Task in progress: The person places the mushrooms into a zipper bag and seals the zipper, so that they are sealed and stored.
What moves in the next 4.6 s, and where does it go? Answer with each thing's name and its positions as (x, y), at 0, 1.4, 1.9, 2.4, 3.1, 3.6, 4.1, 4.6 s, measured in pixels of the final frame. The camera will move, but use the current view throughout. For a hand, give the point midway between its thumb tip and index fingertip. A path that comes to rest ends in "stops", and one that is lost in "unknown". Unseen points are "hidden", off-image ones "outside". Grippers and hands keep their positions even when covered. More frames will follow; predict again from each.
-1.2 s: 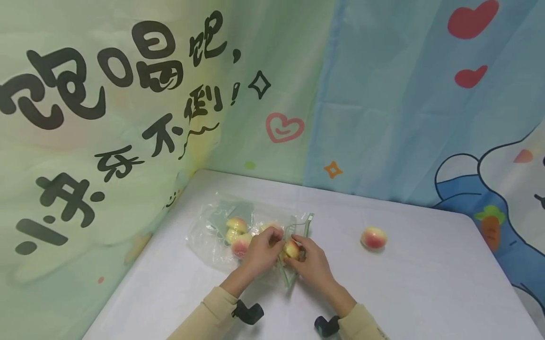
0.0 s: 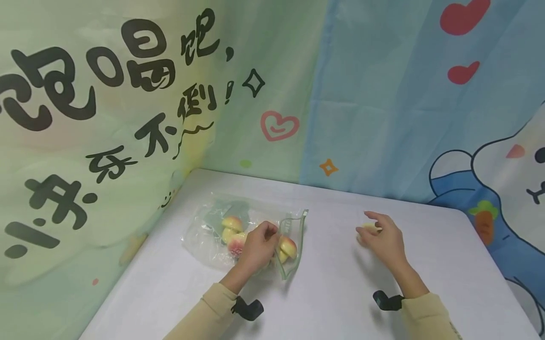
yellow mushroom with red cap: (369, 231) (357, 238) (337, 246) (315, 252) (293, 251) (287, 249) hidden hidden
right hand: (365, 219) (360, 233) (343, 241) (322, 249) (300, 247) (291, 245) (288, 242) (301, 235)

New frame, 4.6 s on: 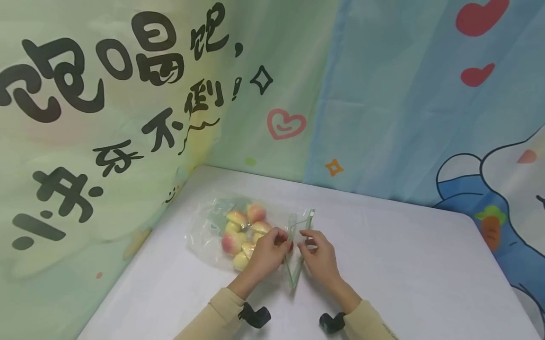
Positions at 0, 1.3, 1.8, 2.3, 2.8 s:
clear zipper bag with green seal: (248, 236) (252, 244) stops
left hand: (296, 239) (313, 235) (315, 203) (308, 196) (305, 194)
right hand: (306, 235) (314, 205) (315, 208) (312, 222) (313, 260)

